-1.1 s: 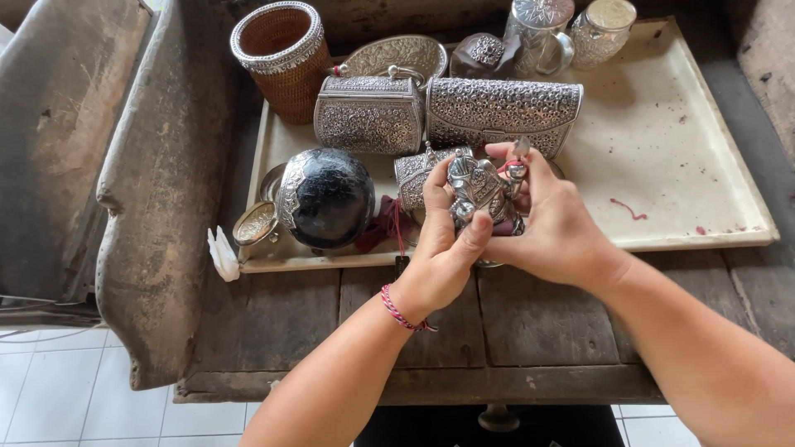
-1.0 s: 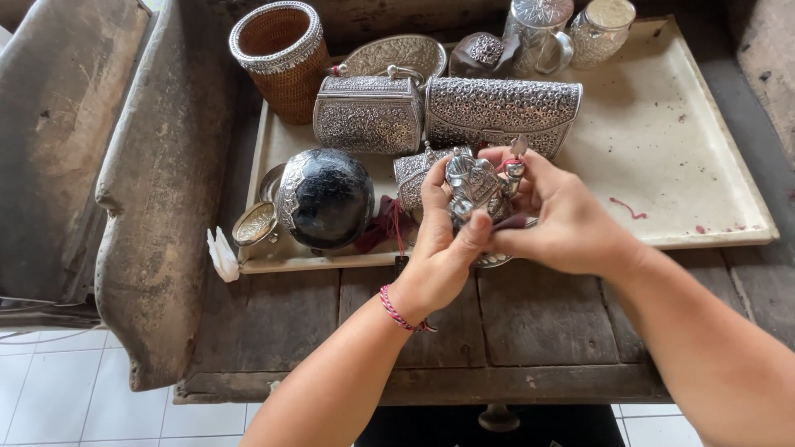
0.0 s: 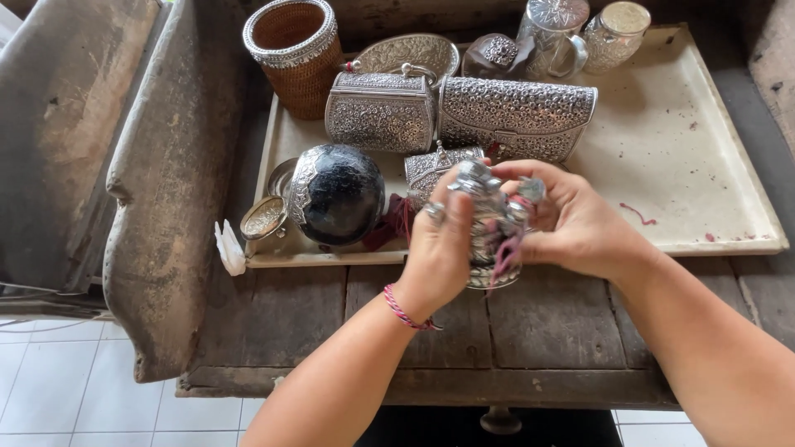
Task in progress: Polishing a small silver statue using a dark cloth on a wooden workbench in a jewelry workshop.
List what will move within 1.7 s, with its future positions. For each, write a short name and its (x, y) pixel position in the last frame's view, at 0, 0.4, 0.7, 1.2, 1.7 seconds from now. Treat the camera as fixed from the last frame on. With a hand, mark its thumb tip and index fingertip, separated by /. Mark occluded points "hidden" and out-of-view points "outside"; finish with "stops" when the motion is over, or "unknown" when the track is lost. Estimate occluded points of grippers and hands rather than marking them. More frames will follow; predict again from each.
small silver statue: (487, 223) (472, 215) (457, 210) (462, 204) (468, 204)
dark maroon polishing cloth: (507, 250) (509, 228) (526, 211) (482, 251) (490, 254)
left hand: (468, 203)/(488, 165) (429, 165)/(490, 179) (401, 177)/(447, 149) (420, 195)/(441, 152) (433, 196)/(446, 160)
right hand: (499, 260)/(492, 173) (506, 231)/(498, 187) (536, 222)/(529, 199) (467, 269)/(460, 204) (465, 270)/(467, 210)

